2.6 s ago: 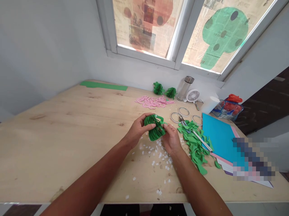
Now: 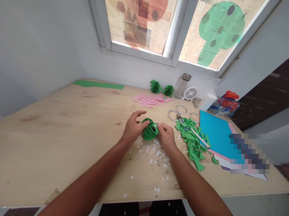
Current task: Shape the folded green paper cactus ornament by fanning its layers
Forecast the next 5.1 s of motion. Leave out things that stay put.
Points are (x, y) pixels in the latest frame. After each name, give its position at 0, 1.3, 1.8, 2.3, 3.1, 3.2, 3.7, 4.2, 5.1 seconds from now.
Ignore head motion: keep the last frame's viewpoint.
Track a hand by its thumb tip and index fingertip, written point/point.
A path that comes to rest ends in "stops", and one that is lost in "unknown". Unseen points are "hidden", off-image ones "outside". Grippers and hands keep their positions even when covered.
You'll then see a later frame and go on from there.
folded green paper cactus ornament: (150, 130) (152, 123) (153, 124) (156, 123) (155, 122) stops
left hand: (149, 122)/(147, 114) (151, 125)/(153, 128) (144, 119)/(143, 117) (154, 125)/(151, 127) (151, 127)/(148, 123) (151, 127)/(148, 123) (150, 127)/(148, 122) (148, 129)/(150, 124) (148, 124)/(148, 120)
right hand: (158, 125)/(156, 132) (155, 129)/(151, 128) (159, 125)/(155, 127) (161, 124)/(157, 126) (158, 126)/(154, 127) (158, 127)/(154, 127) (154, 129)/(152, 129) (151, 131)/(151, 132) (154, 128)/(151, 128)

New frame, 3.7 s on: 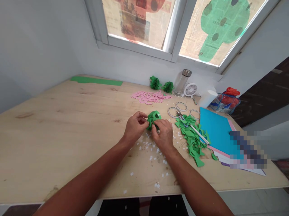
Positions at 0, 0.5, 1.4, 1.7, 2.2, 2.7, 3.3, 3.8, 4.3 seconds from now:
folded green paper cactus ornament: (154, 119) (154, 118) (153, 120) (153, 119) (152, 118) (152, 125) (153, 127) (152, 126) (150, 125)
left hand: (150, 124)/(147, 119) (148, 126)/(149, 120) (147, 121)/(147, 117) (146, 119)/(145, 116) (146, 118)/(145, 116) (145, 120)/(148, 117) (152, 123)/(155, 124) (151, 123)/(152, 127) (148, 119)/(149, 121)

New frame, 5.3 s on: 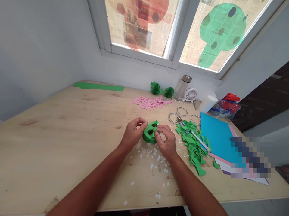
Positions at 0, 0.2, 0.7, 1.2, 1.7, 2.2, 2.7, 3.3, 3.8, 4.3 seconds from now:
folded green paper cactus ornament: (150, 132) (153, 129) (155, 128) (156, 127) (154, 125) (154, 124) (153, 123) (154, 124) (157, 124) (159, 125)
left hand: (148, 124)/(146, 127) (146, 124)/(143, 130) (147, 126)/(146, 127) (152, 124)/(157, 120) (154, 127)/(152, 116) (155, 128)/(151, 117) (155, 132)/(155, 118) (153, 130)/(155, 119) (155, 129)/(153, 117) (155, 129)/(153, 117)
right hand: (157, 133)/(154, 133) (160, 131)/(157, 131) (164, 129)/(161, 128) (165, 128)/(162, 127) (160, 131)/(157, 130) (157, 132)/(155, 131) (156, 134)/(154, 134) (154, 133)/(153, 136) (161, 128)/(161, 126) (162, 125)/(160, 125)

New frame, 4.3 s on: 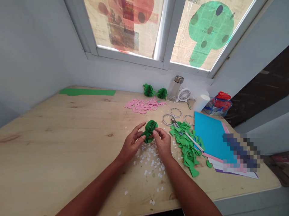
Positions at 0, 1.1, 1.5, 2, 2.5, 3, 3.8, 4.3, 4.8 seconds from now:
folded green paper cactus ornament: (150, 131) (149, 131) (150, 131) (150, 131) (149, 131) (149, 131) (144, 137) stops
left hand: (146, 136)/(145, 123) (144, 132)/(144, 122) (146, 136)/(145, 123) (146, 135)/(146, 124) (144, 133)/(143, 122) (145, 134)/(144, 122) (147, 138)/(145, 123) (145, 137)/(144, 126) (144, 137)/(145, 134)
right hand: (153, 131)/(152, 131) (155, 132)/(152, 130) (156, 132)/(154, 130) (156, 130)/(159, 128) (157, 132)/(154, 131) (157, 131)/(155, 132) (152, 135)/(151, 136) (153, 134)/(152, 134) (150, 136)/(149, 136)

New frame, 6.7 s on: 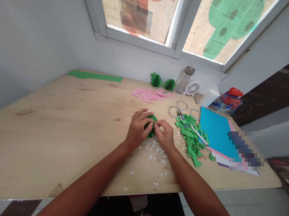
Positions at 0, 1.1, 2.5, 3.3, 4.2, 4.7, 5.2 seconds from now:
left hand: (151, 123)/(154, 125) (145, 114)/(147, 117) (154, 122)/(152, 115) (155, 126)/(159, 119) (152, 120)/(151, 114) (151, 120)/(151, 114) (155, 122)/(149, 110)
right hand: (155, 126)/(152, 127) (160, 123)/(158, 123) (159, 125)/(158, 125) (156, 127)/(154, 128) (158, 124)/(156, 124) (160, 125)/(157, 124) (158, 126)/(154, 126)

